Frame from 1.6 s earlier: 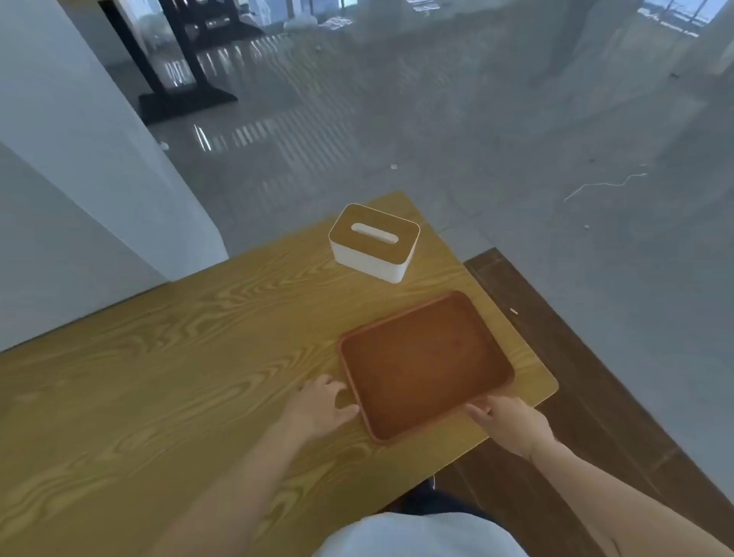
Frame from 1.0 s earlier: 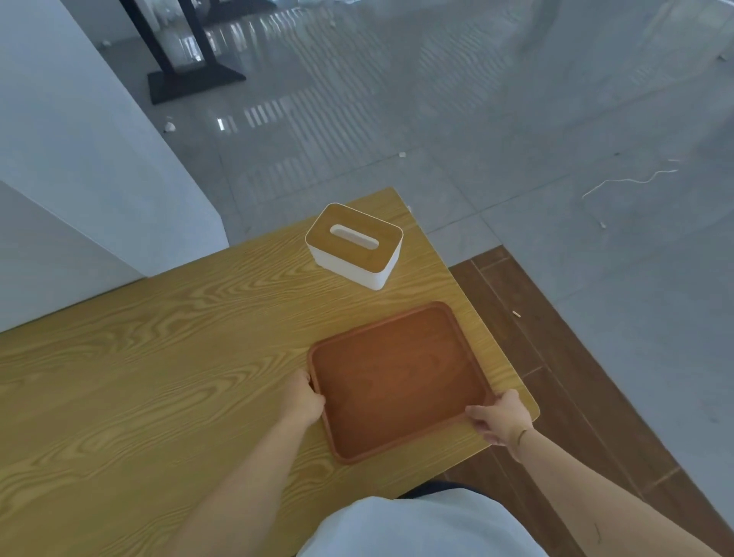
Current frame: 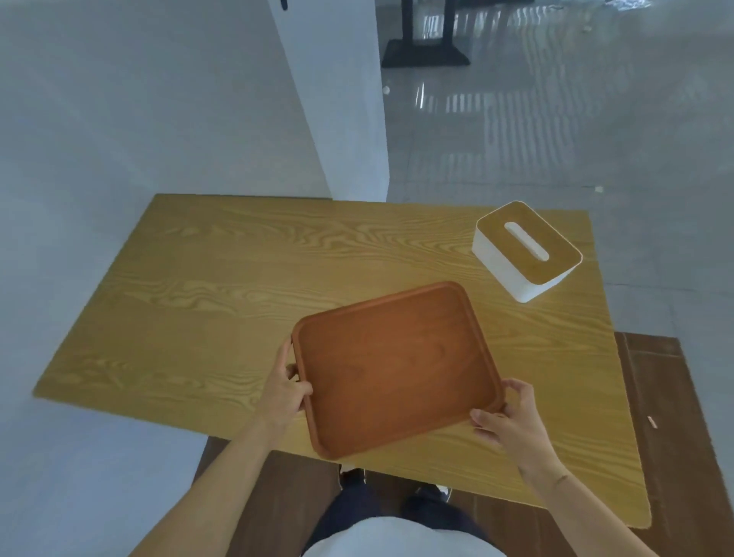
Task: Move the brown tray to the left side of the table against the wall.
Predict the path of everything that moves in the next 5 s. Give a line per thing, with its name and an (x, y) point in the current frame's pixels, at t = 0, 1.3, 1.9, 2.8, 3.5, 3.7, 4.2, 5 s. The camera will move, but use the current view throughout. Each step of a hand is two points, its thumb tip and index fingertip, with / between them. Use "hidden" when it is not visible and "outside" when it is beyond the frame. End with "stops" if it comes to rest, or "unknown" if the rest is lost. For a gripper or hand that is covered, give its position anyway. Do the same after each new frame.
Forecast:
brown wooden tray: (396, 368) (170, 356) (224, 294) (271, 262) (268, 258) (268, 257) (275, 237) (277, 228)
left hand: (310, 391)/(295, 334) (103, 396)/(72, 355) (162, 306)/(159, 265) (219, 258)/(226, 241) (216, 295)/(212, 267) (217, 294)/(211, 264) (225, 269)/(218, 245) (226, 260)/(218, 237)
right hand: (473, 417)/(498, 382) (240, 372)/(262, 333) (263, 328)/(302, 303) (289, 299)/(327, 287) (292, 300)/(328, 276) (293, 299)/(328, 275) (298, 274)/(332, 253) (297, 263)/(331, 243)

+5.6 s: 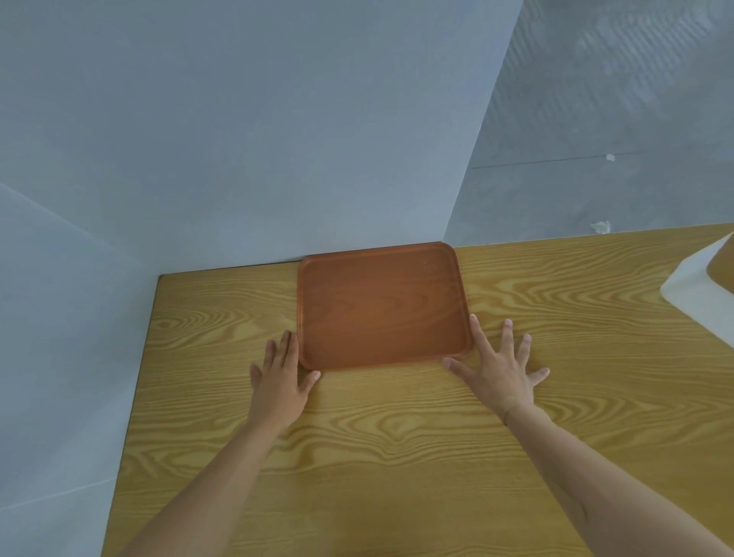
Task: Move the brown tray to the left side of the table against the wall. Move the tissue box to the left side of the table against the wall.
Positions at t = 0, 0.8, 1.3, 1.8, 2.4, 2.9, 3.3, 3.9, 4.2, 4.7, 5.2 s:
white tissue box with wooden lid: (708, 283) (708, 283) (708, 283) (708, 283) (708, 283) (708, 283) (708, 283) (710, 297) (706, 298) outside outside
left hand: (317, 369)/(290, 334) (383, 431)/(372, 387) outside/(536, 528) outside outside outside outside (718, 308)/outside (722, 312)/outside outside outside
right hand: (444, 359)/(474, 316) (503, 465)/(500, 425) outside outside outside outside outside outside outside outside outside

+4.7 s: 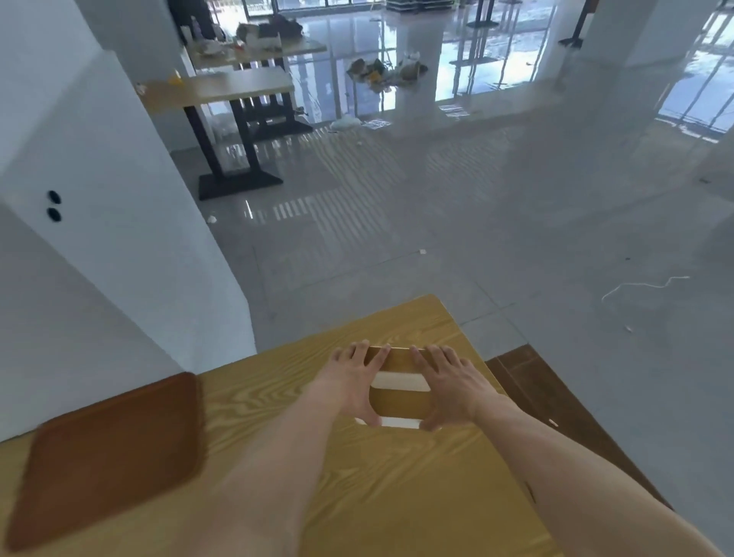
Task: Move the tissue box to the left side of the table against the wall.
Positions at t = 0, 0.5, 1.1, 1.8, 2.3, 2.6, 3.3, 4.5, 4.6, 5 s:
white tissue box with wooden lid: (400, 387) (372, 476) outside outside outside outside outside outside outside outside
left hand: (380, 425)/(386, 343) (360, 543)/(336, 423) outside outside outside outside outside outside outside outside
right hand: (423, 429)/(413, 345) (414, 519)/(372, 409) outside outside outside outside outside outside outside outside

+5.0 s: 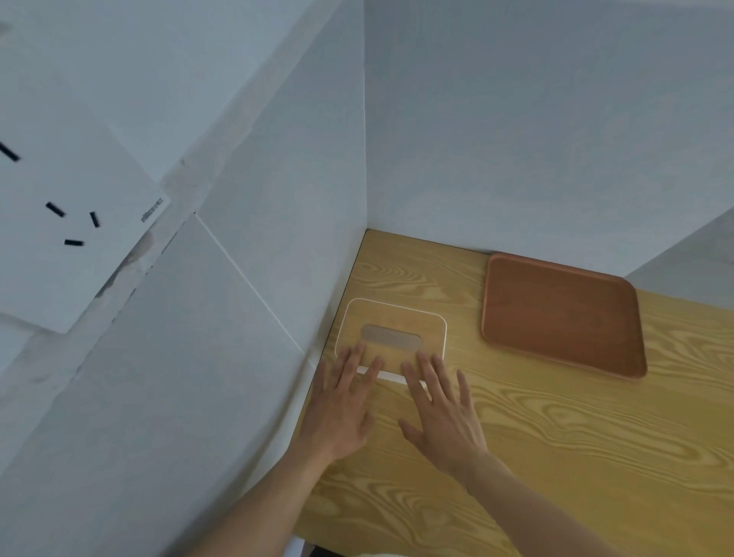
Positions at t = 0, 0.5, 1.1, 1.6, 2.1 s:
white tissue box with wooden lid: (391, 341) (391, 330) (396, 267) (399, 239) (399, 237)
left hand: (369, 412)/(378, 356) (378, 399)/(376, 346) (385, 327)/(384, 279) (393, 299)/(389, 251) (394, 287)/(388, 245)
right hand: (400, 421)/(410, 364) (402, 408)/(409, 354) (402, 314)/(408, 281) (405, 281)/(410, 252) (407, 273)/(409, 248)

